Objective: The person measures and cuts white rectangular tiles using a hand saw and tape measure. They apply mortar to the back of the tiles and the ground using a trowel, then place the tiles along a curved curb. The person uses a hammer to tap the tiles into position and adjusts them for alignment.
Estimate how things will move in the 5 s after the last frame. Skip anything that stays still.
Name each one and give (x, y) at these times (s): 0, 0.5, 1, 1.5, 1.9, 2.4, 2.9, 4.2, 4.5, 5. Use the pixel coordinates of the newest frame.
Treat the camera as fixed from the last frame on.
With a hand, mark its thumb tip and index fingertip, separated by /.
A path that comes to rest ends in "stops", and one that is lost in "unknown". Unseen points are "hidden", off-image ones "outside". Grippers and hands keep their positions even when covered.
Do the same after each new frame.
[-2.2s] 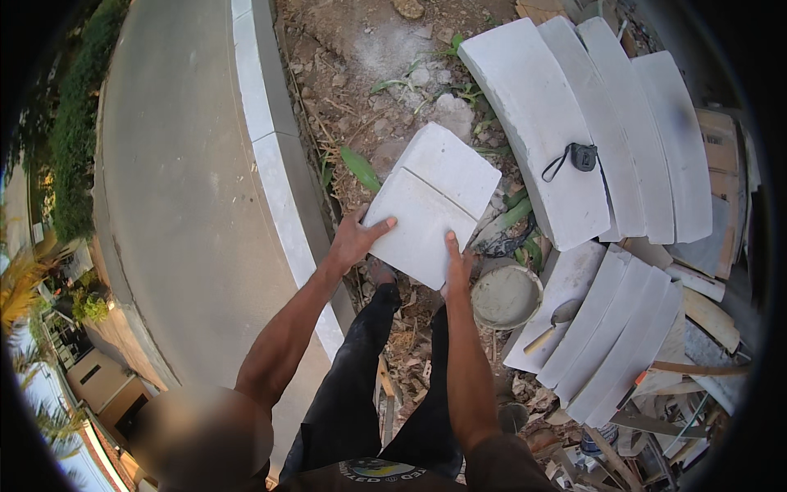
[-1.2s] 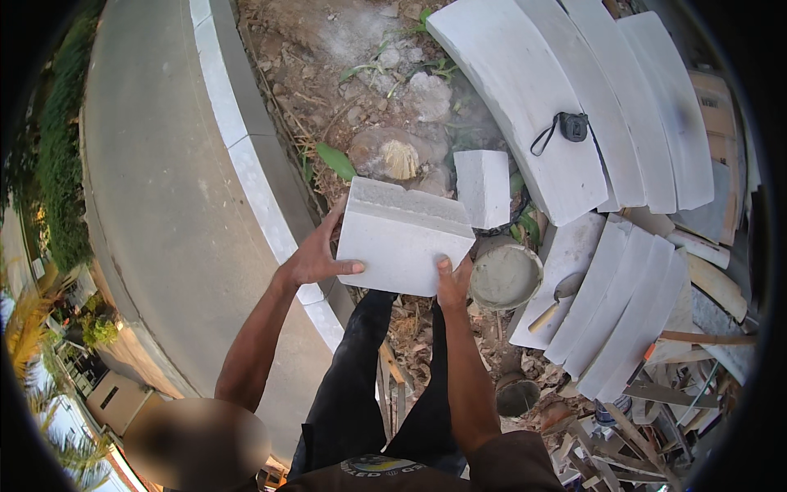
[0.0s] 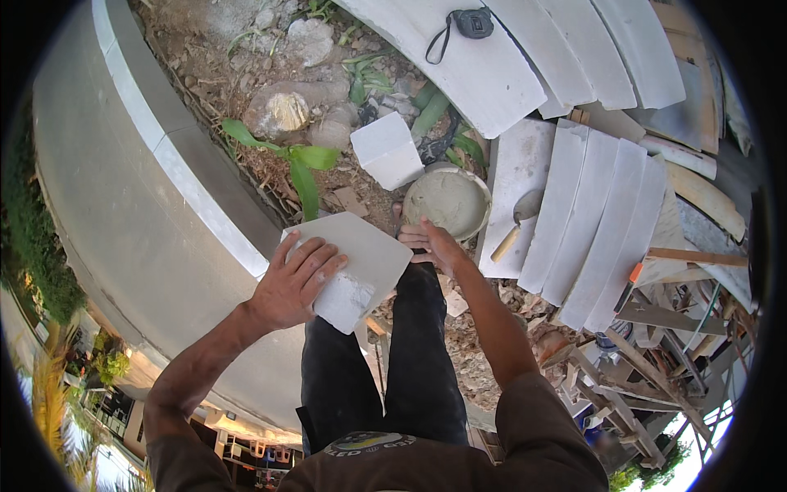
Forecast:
larger white block piece: (348, 264) (341, 264) (319, 324) (317, 347) (334, 320) (346, 305) (358, 323) (326, 449) (321, 421) (353, 378)
trowel with wooden handle: (518, 224) (520, 226) (511, 243) (476, 230) (453, 238) (455, 238) (466, 234) (471, 217) (473, 204) (485, 170)
left hand: (324, 295)/(341, 258) (343, 302)/(290, 272) (345, 339)/(293, 341) (340, 358)/(301, 365) (358, 338)/(309, 336) (369, 326)/(319, 323) (385, 340)/(338, 343) (353, 457)/(316, 461) (335, 425)/(310, 433) (368, 380)/(348, 384)
right hand: (422, 215)/(404, 231) (503, 233)/(506, 235) (510, 258)/(513, 257) (484, 242)/(492, 230) (459, 249)/(471, 240) (465, 251)/(472, 240) (471, 241)/(476, 230) (484, 224)/(480, 208) (489, 213)/(485, 196) (497, 184)/(491, 172)

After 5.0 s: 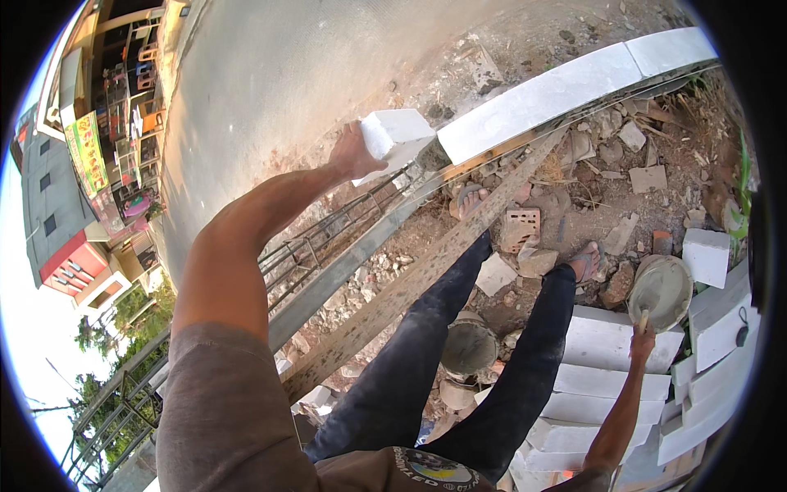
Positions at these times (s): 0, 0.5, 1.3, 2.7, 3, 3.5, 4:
larger white block piece: (395, 139) (417, 153) (427, 157) (424, 161) (417, 166) stops
trowel with wooden handle: (646, 310) (645, 302) (644, 305) (646, 301) (645, 295) (652, 284) hidden
left hand: (385, 166)/(357, 128) (411, 182)/(388, 143) (433, 182)/(409, 147) (415, 172)/(407, 149) (427, 125)/(422, 109) (684, 244)/(676, 213) (570, 322)/(564, 307)
right hand: (637, 322)/(644, 316) (635, 315)/(639, 312) (634, 317)/(638, 315) (633, 310)/(636, 312) (638, 310)/(640, 307) (651, 293)/(650, 299) (662, 277)/(664, 280)

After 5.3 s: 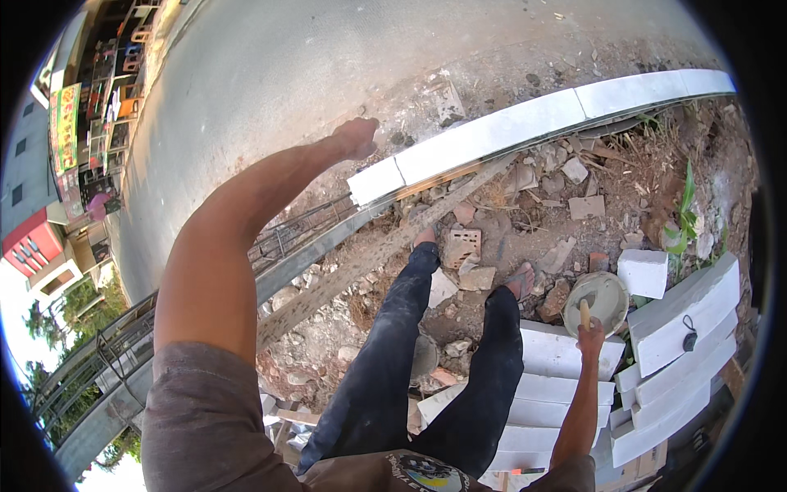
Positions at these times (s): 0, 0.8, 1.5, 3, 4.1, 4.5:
larger white block piece: (375, 181) (383, 174) (378, 163) (600, 292) (612, 297) (605, 296)
trowel with wooden handle: (585, 304) (584, 308) (583, 307) (570, 339) (570, 349) (572, 335)
left hand: (378, 140)/(377, 122) (398, 195)/(374, 155) (368, 184)/(358, 145) (573, 290)/(609, 261) (593, 309)/(618, 264) (591, 306)/(607, 258)
right hand: (583, 326)/(592, 317) (576, 327)/(588, 322) (575, 316)/(577, 320) (555, 358)/(561, 353) (546, 368)/(565, 365) (546, 356)/(565, 351)

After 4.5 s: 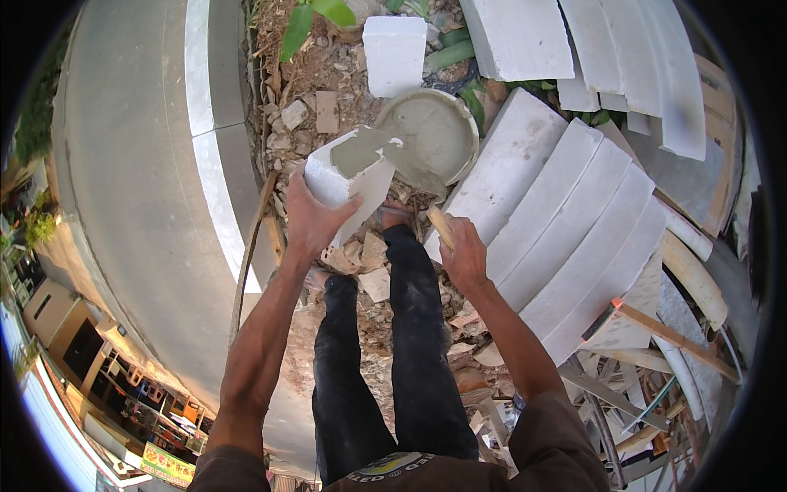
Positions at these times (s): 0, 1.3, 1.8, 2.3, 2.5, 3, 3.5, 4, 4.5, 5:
larger white block piece: (350, 175) (301, 227) (335, 206) (369, 198) (371, 190) (332, 172) (139, 291) (192, 318) (248, 305) (245, 304)
trowel with wooden handle: (433, 199) (430, 177) (440, 195) (448, 196) (448, 200) (479, 215) (437, 185) stops
left hand: (357, 201)/(308, 164) (282, 245)/(259, 225) (281, 202)/(306, 191) (312, 189)/(342, 180) (318, 188)/(347, 179) (269, 183)/(301, 170) (126, 280)/(123, 258) (208, 321)/(182, 314) (265, 317)/(240, 305) (262, 314)/(237, 306)
right hand: (443, 243)/(449, 217) (432, 206)/(437, 197) (450, 230)/(452, 215) (460, 236)/(463, 206) (457, 247)/(462, 218) (482, 265)/(489, 234) (469, 223)/(466, 200) (397, 281)/(392, 267) (388, 282)/(383, 271) (390, 286)/(388, 275)

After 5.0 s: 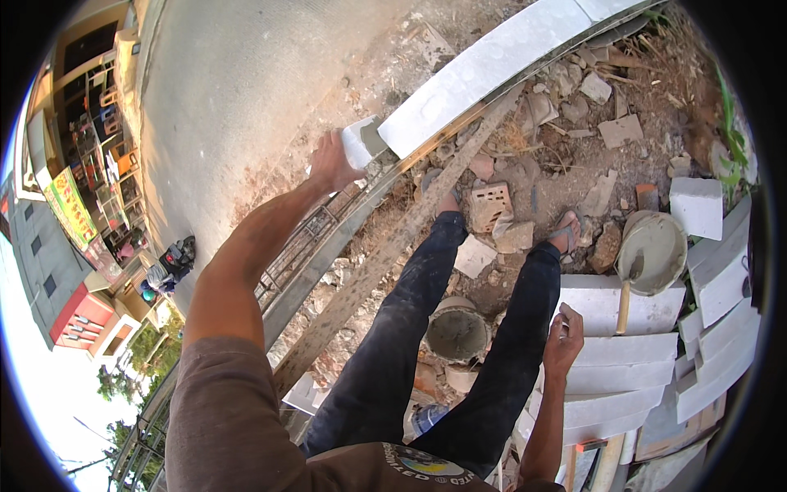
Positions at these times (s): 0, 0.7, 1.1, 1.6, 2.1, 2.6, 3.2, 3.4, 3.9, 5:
larger white block piece: (362, 144) (376, 158) (374, 155) (360, 154) (368, 164) stops
hammer with wooden handle: hidden hidden hidden hidden hidden hidden hidden hidden (684, 196) (722, 225)
left hand: (362, 172)/(337, 132) (389, 180)/(365, 143) (390, 176)/(364, 140) (348, 119)/(349, 111) (478, 22)/outside (468, 335)/(465, 300) (440, 321)/(433, 291) (451, 317)/(443, 292) (515, 325)/(501, 307) (444, 337)/(433, 323)
right hand: (560, 316)/(564, 305) (557, 310)/(560, 298) (551, 306)/(553, 293) (568, 364)/(574, 355) (565, 423)/(568, 417) (486, 417)/(489, 403) (616, 325)/(622, 313) (674, 241)/(678, 224) (692, 209)/(692, 203) (732, 242)/(733, 240)

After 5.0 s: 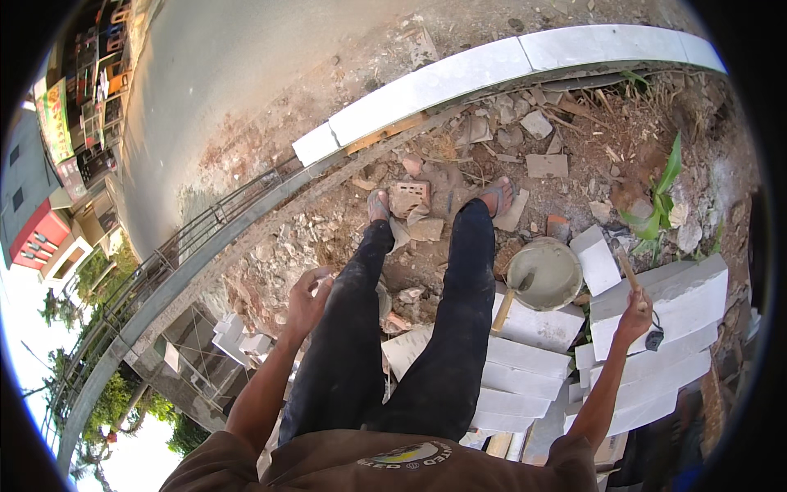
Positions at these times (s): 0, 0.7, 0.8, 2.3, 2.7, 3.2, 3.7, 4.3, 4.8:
hammer with wooden handle: (628, 272) (490, 230) (492, 223) (377, 174) (335, 135) (310, 131) (319, 135) (325, 137) (318, 145)
left hand: (330, 280)/(327, 270) (316, 243)/(315, 236) (317, 239)/(316, 232) (340, 157)/(329, 152) (352, 155)/(335, 150) (350, 155)/(339, 141) stops
right hand: (634, 290)/(639, 290) (492, 282)/(495, 269) (489, 274)/(493, 261) (402, 194)/(408, 180) (356, 149)/(352, 130) (338, 142)/(327, 127) (345, 140)/(325, 127) (349, 143)/(346, 132) (340, 146)/(338, 137)

